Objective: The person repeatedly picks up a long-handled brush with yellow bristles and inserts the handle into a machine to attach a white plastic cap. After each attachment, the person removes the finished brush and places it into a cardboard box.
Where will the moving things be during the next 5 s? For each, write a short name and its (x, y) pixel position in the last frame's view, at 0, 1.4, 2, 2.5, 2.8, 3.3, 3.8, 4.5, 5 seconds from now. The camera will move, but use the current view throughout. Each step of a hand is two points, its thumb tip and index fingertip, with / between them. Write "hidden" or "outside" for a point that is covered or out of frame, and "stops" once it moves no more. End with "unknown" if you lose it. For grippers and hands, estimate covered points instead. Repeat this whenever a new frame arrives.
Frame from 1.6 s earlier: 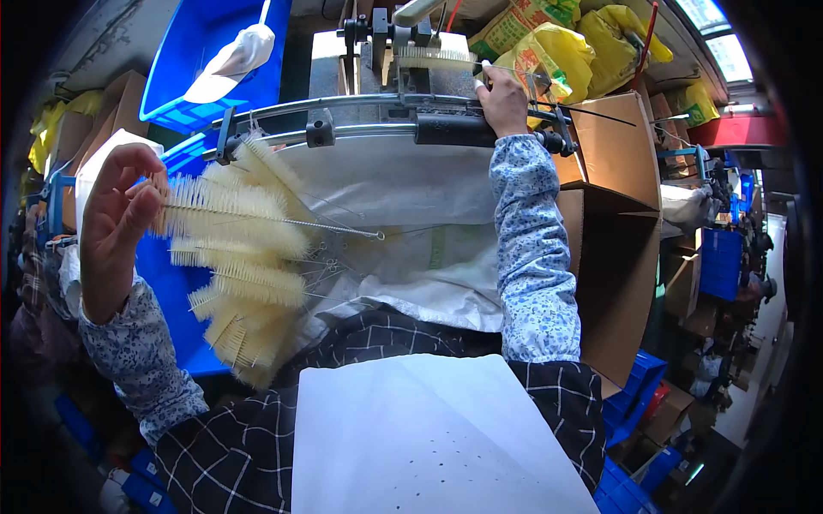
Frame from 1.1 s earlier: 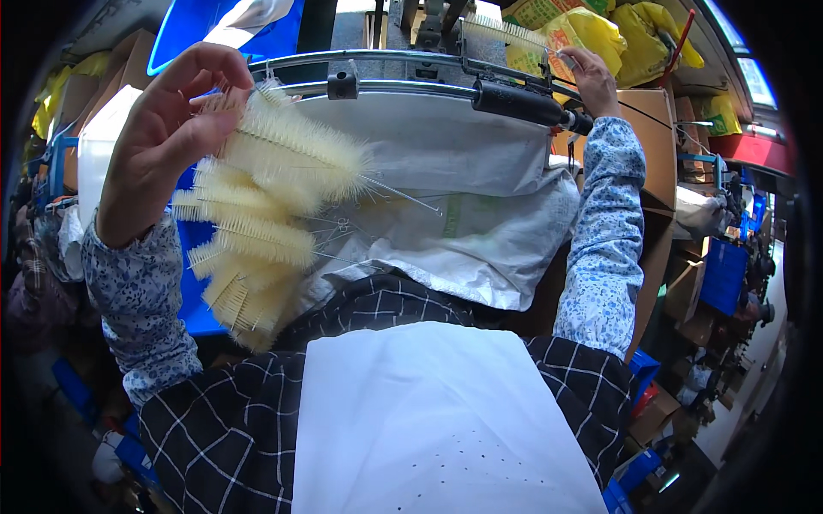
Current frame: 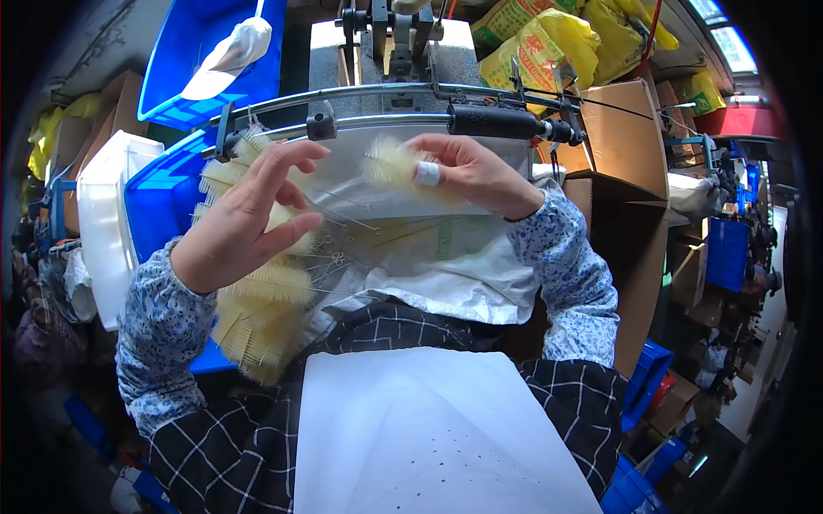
yellow bristle brush: (409, 170) (460, 48) (448, 47) (449, 46) (448, 49) (464, 51) (453, 49) stops
yellow bristle brush: hidden (282, 224) (302, 246) (307, 243) (309, 242) (314, 203) stops
sliding machine carriage with black grip: (491, 122) (491, 122) (491, 122) (491, 122) (491, 122) (499, 124) hidden hidden (464, 114)
left hand: (308, 225)/(322, 150) (255, 235)/(272, 195) (278, 249)/(300, 229) (287, 244)/(307, 223) (290, 243)/(308, 223) (430, 174)/(457, 145) (562, 148)/(580, 95) (565, 147)/(578, 97) (574, 120)/(576, 103)
right hand: (414, 176)/(394, 161) (467, 50)/(447, 40) (456, 49)/(440, 37) (468, 47)/(449, 35) (467, 54)/(444, 43) (502, 77)/(521, 50) (495, 81)/(516, 56) (506, 70)/(513, 52) (503, 61)/(504, 54)

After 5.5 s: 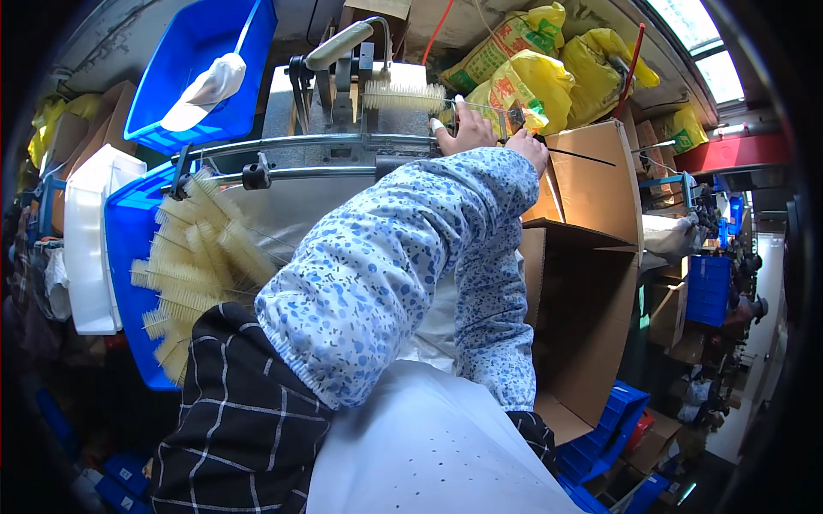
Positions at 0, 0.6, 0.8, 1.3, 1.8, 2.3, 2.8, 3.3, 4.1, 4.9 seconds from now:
yellow bristle brush: (404, 98) (392, 95) (389, 94) (372, 93) (333, 84) (382, 88) (416, 93) (425, 93) (436, 219) (393, 243)
yellow bristle brush: (246, 252) (246, 252) (246, 252) (246, 252) (246, 252) (246, 252) (246, 252) (246, 252) (241, 265) (201, 295)
sliding machine carriage with black grip: (406, 166) (396, 164) (395, 165) (372, 163) (317, 158) (383, 158) (400, 163) (418, 168) stops
left hand: (528, 177)/(538, 146) (543, 207)/(522, 156) (546, 206)/(523, 158) (537, 195)/(511, 154) (513, 180)/(482, 141) (538, 185)/(513, 145) (521, 222)/(521, 189) (216, 234)/(226, 191) (220, 259)/(238, 243) (157, 288)/(169, 262)
right hand: (439, 125)/(462, 102) (434, 126)/(445, 104) (434, 125)/(444, 103) (414, 120)/(424, 98) (397, 117)/(407, 95) (423, 117)/(434, 95) (448, 120)/(457, 101) (482, 102)/(477, 97) (463, 294)/(446, 303) (411, 317)/(409, 323)

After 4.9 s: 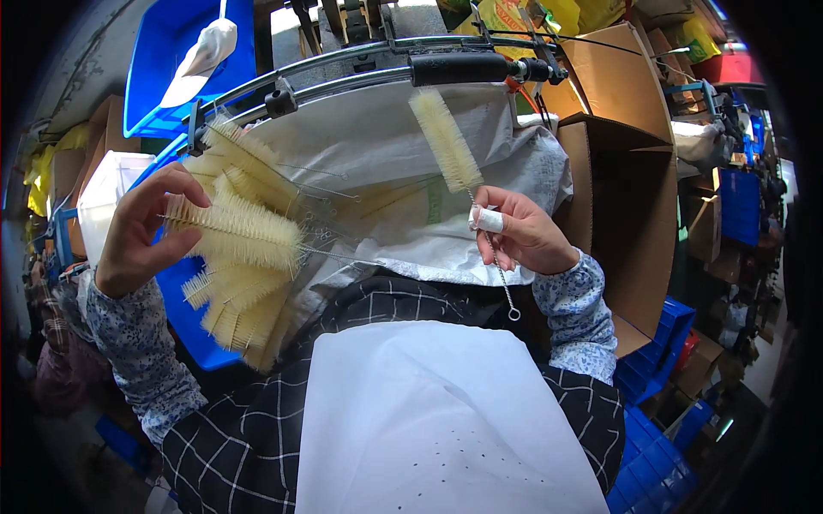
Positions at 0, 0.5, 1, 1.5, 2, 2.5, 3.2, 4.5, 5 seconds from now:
yellow bristle brush: (445, 141) (412, 171) (378, 202) stops
yellow bristle brush: (239, 230) (345, 216) (418, 14) (419, 15) (418, 8) (415, 5) (412, 7) (352, 9) (350, 10)
yellow bristle brush: hidden hidden (256, 221) (249, 240) (246, 244) (250, 248) (256, 248) (195, 241) (209, 243)
sliding machine carriage with black grip: (458, 68) (458, 68) (458, 68) (458, 68) (458, 68) (458, 68) (458, 68) (375, 70) (370, 70)
left hand: (188, 240)/(197, 205) (310, 233)/(319, 190) (236, 237)/(244, 190) (223, 243)/(227, 218) (218, 258)/(219, 231) (226, 259)/(228, 232) (231, 262)/(236, 235) (149, 281)/(136, 244) (170, 271)/(161, 237)
right hand: (481, 214)/(478, 224) (385, 213)/(368, 217) (444, 21)/(432, 5) (444, 22)/(430, 9) (443, 9)/outside (443, 4)/outside (433, 5)/outside (402, 18)/(409, 3) (399, 20)/(405, 4)

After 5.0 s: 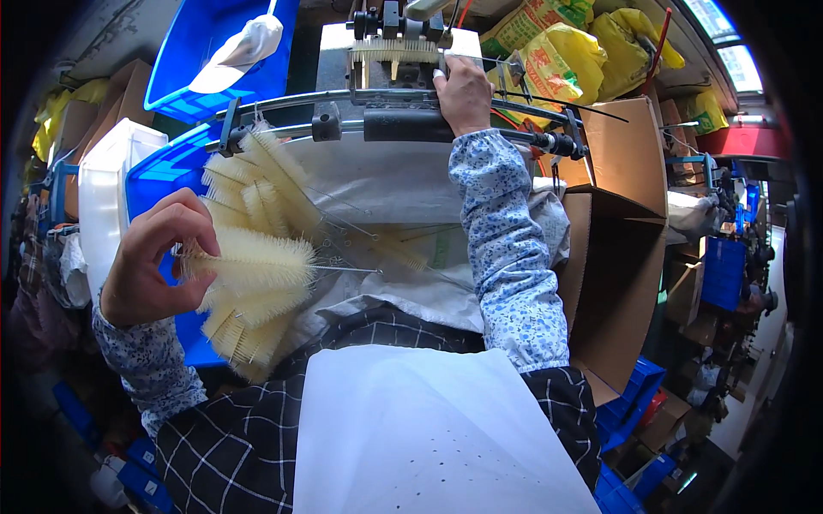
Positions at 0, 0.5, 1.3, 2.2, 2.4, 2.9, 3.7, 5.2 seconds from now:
yellow bristle brush: (395, 51) (483, 59) (507, 63) (408, 256) stops
yellow bristle brush: (249, 263) (246, 232) (301, 202) (464, 70) (459, 68) (458, 68) (459, 66) (402, 296)
sliding machine carriage with black grip: (408, 125) (499, 132) (483, 132) stops
left hand: (204, 279)/(206, 249) (195, 241)/(204, 205) (241, 201)/(264, 164) (273, 207)/(269, 181) (266, 214)/(269, 191) (273, 205)/(267, 186) (252, 204)/(255, 176) (363, 297)/(365, 293)
right hand: (438, 74)/(447, 59) (526, 78)/(529, 67) (569, 101)/(566, 94) (486, 79)/(476, 64) (478, 78)/(473, 65) (478, 77)/(469, 64) (474, 67)/(463, 54) (427, 300)/(385, 270)

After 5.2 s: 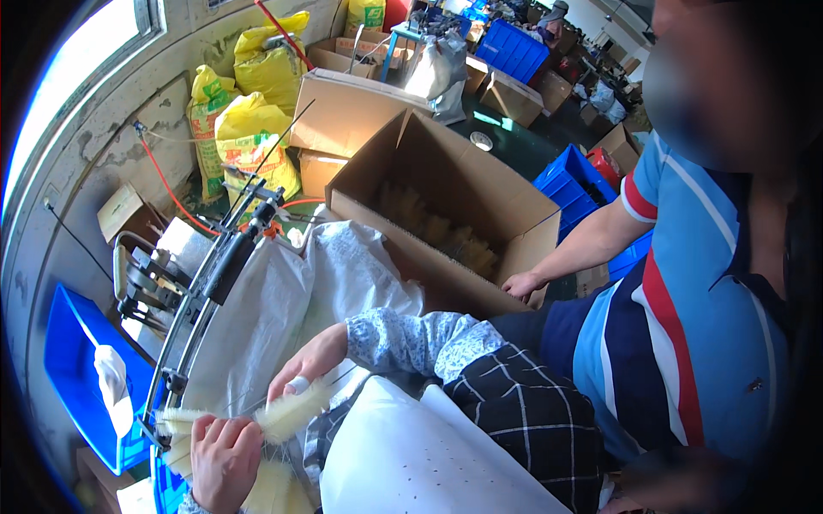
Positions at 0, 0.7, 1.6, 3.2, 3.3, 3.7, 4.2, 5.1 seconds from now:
yellow bristle brush: (294, 410) (292, 433) (297, 428) (296, 422) (297, 421) (297, 417) (291, 413) (280, 426)
right hand: (294, 399)/(276, 408) (294, 430)/(284, 442) (293, 425)/(284, 439) (283, 409)/(280, 433) (282, 408)/(279, 432) (280, 403)/(277, 432) (288, 337)/(271, 372) (298, 423)/(295, 431)

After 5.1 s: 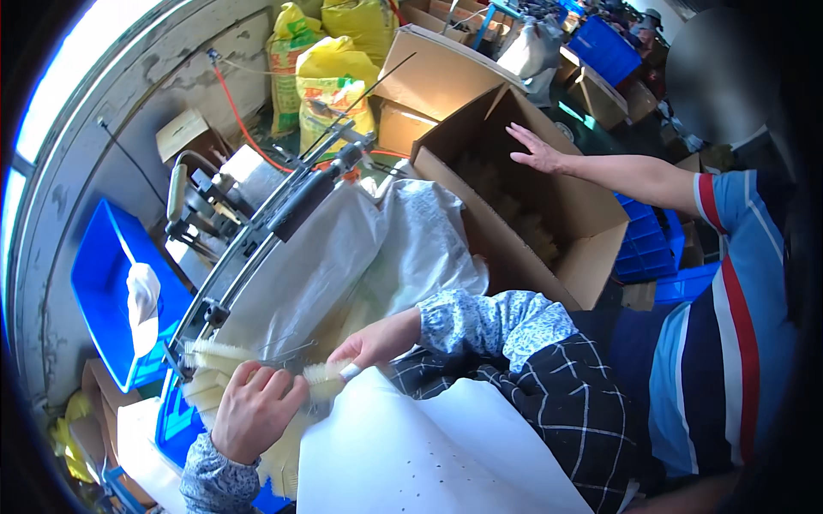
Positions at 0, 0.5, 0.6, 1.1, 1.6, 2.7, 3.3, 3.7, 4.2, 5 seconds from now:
yellow bristle brush: (323, 379) (316, 217) (303, 190) (276, 191) (304, 181) (300, 380) (298, 367) (294, 368) (251, 340) (285, 377)
left hand: (291, 397)/(297, 386) (263, 392)/(255, 363) (246, 406)/(232, 374) (242, 443)/(216, 416) (238, 454)/(223, 424) (353, 391)/(335, 359) (357, 384)/(350, 361) (350, 379)/(339, 351) (310, 356)/(311, 330) (267, 391)/(255, 382)
right hand: (343, 380)/(337, 387) (336, 219)/(313, 210) (320, 187)/(300, 183) (288, 187)/(274, 190) (316, 180)/(303, 180) (356, 394)/(309, 367) (505, 186)/(477, 195) (503, 188)/(476, 197) (323, 343)/(298, 332) (301, 369)/(296, 372)

